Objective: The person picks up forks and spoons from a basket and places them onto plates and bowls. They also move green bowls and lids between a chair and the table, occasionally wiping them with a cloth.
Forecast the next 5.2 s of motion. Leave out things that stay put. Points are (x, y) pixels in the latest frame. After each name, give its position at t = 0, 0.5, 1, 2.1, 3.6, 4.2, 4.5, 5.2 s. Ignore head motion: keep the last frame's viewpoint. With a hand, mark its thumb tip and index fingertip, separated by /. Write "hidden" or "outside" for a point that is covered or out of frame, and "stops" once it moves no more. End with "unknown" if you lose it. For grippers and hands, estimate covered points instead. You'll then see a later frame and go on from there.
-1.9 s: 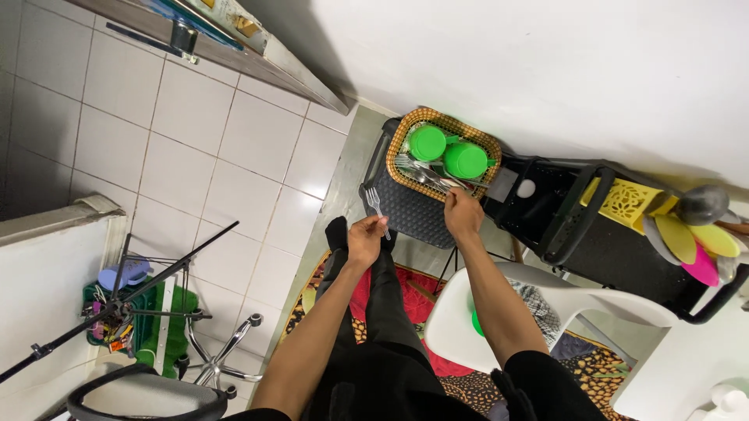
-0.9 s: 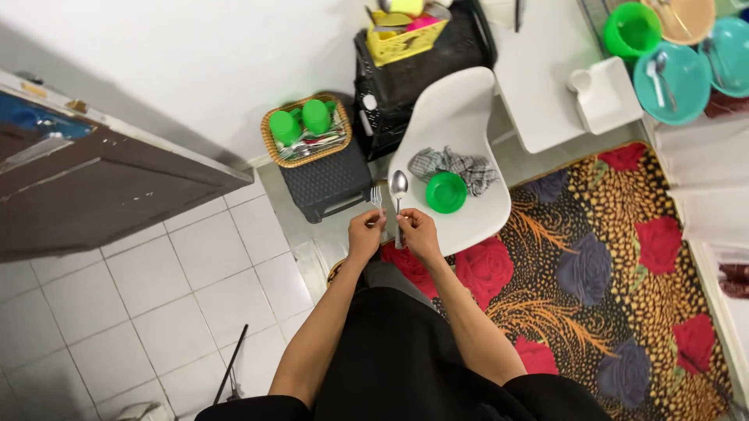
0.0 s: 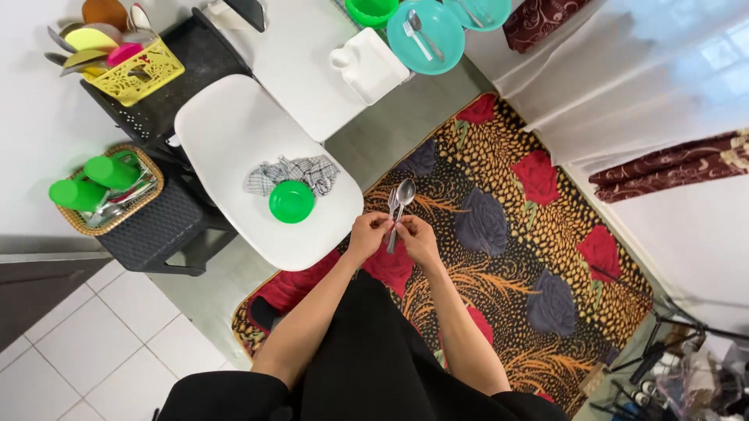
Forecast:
clear plastic fork: (392, 208) (402, 150) (392, 70) hidden hidden hidden hidden hidden
metal spoon: (399, 210) (411, 144) (403, 59) (379, 24) (377, 6) (373, 3) (375, 20) (375, 20)
left hand: (390, 222)/(390, 220) (407, 161)/(405, 160) (398, 75)/(393, 76) (368, 52)/(358, 56) (371, 58)/(360, 63) (354, 41)/(346, 51) (345, 47)/(341, 55) (314, 219)/(297, 239)
right hand: (398, 224)/(396, 223) (411, 164)/(409, 156) (406, 80)/(402, 77) (385, 45)/(380, 42) (388, 37)/(385, 24) (381, 37)/(378, 23) (362, 54)/(356, 38) (339, 211)/(309, 190)

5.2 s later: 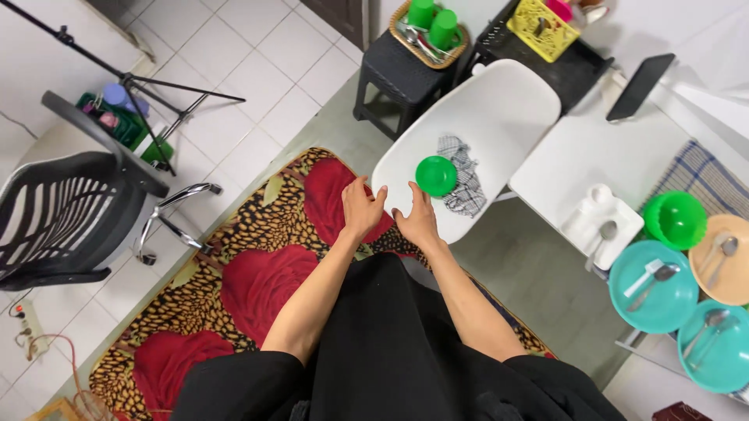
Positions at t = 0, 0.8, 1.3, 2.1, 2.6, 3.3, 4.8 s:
metal spoon: hidden hidden hidden hidden hidden (351, 64) (368, 88)
left hand: (384, 188)/(365, 176) (335, 94)/(320, 79) (341, 52)/(331, 42) (327, 25)/(320, 22) (360, 60)/(353, 60) (356, 68)/(357, 74) (364, 97)/(367, 101)
right hand: (394, 212)/(412, 181) (348, 111)/(367, 84) (346, 79)/(365, 61) (390, 66)/(395, 62) (394, 74)/(397, 69) (393, 55)/(396, 47) (380, 100)/(390, 100)

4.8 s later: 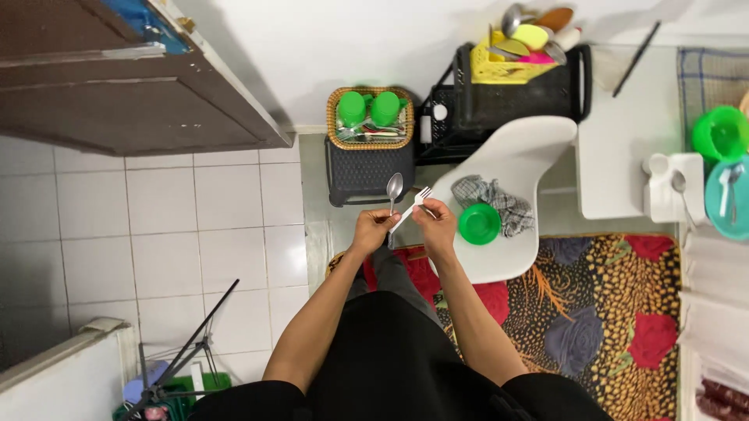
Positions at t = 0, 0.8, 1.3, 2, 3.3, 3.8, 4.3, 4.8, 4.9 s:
metal spoon: (392, 205) (562, 343) (648, 373) (723, 280) outside outside outside outside outside
white plastic fork: (411, 209) (571, 361) (634, 369) (708, 283) outside outside outside outside outside
left hand: (399, 217)/(400, 215) (566, 360)/(557, 357) (642, 385)/(635, 381) (718, 293)/(707, 289) outside outside outside outside outside/(747, 99)
right hand: (416, 209)/(422, 201) (592, 367)/(606, 372) (660, 376)/(648, 371) (726, 288)/(709, 284) outside outside outside outside outside

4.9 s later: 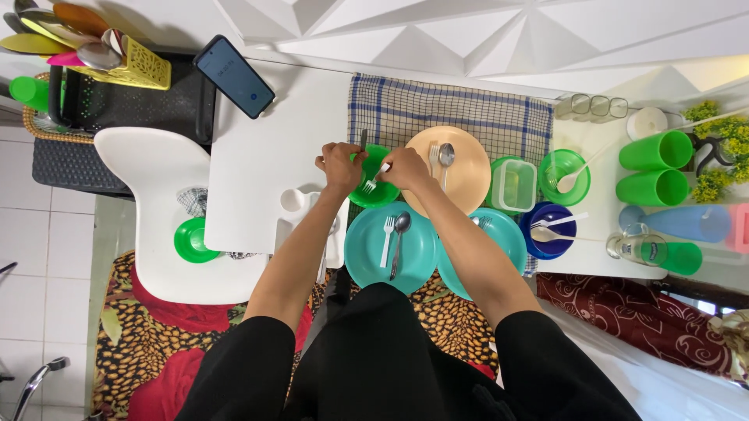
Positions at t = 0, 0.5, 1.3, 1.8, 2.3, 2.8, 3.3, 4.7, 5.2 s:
metal spoon: (362, 152) (355, 164) (350, 161) (356, 185) stops
white plastic fork: (376, 178) (376, 172) (371, 171) (370, 197) stops
left hand: (362, 157)/(362, 157) (355, 155)/(353, 147) (350, 156)/(344, 148) (345, 161)/(324, 151) (281, 258)/(266, 255) (181, 376)/(171, 374) outside outside outside
right hand: (380, 181)/(383, 173) (379, 169)/(386, 156) (374, 163)/(380, 138) (369, 169)/(390, 138) (296, 275)/(302, 238) (194, 384)/(186, 352) (123, 420)/(98, 394) (13, 261)/(19, 244) (23, 203)/(28, 184)

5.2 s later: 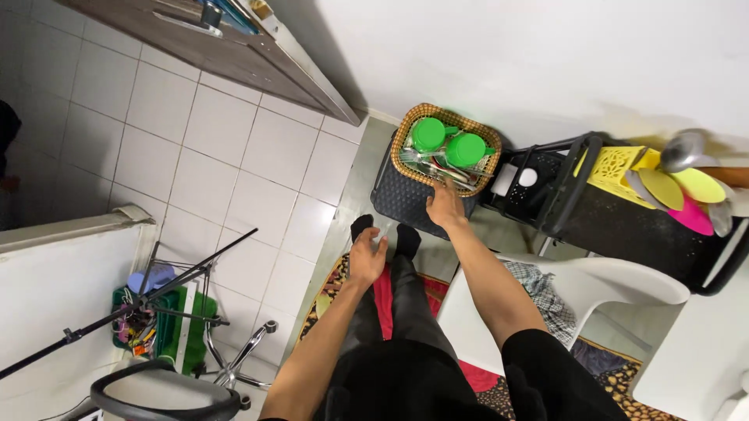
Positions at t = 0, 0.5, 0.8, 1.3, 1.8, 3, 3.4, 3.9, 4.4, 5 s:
metal spoon: hidden hidden hidden (404, 217) (389, 226) (425, 269) (470, 354) outside outside outside
red soup spoon: hidden hidden hidden (428, 186) (437, 176) (461, 279) (486, 374) outside outside outside
left hand: (384, 238)/(376, 230) (387, 230)/(381, 222) (390, 230)/(383, 222) (409, 234)/(401, 212) (390, 215)/(391, 217) (426, 266)/(434, 268) (473, 352)/(480, 357) outside outside outside
right hand: (430, 197)/(436, 178) (433, 198)/(434, 178) (428, 195)/(427, 183) (408, 220)/(417, 218) (426, 195)/(431, 177) (459, 263)/(480, 261) (511, 378)/(500, 356) outside outside outside

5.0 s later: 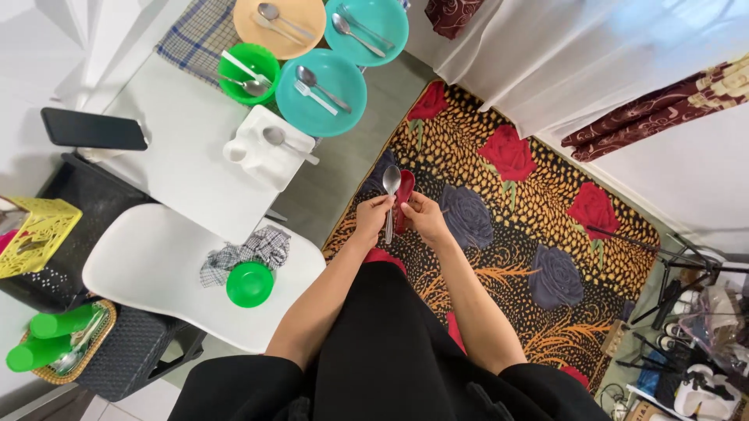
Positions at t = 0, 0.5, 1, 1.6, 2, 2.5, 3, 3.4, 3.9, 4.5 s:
metal spoon: (390, 201) (362, 94) outside outside outside outside outside outside outside outside
red soup spoon: (404, 199) (394, 94) outside outside outside outside outside outside outside outside
left hand: (391, 197)/(397, 198) (362, 89)/(370, 92) outside/(339, 8) outside outside outside outside outside outside outside
right hand: (404, 204)/(399, 193) (394, 108)/(390, 92) outside outside outside outside outside outside outside outside

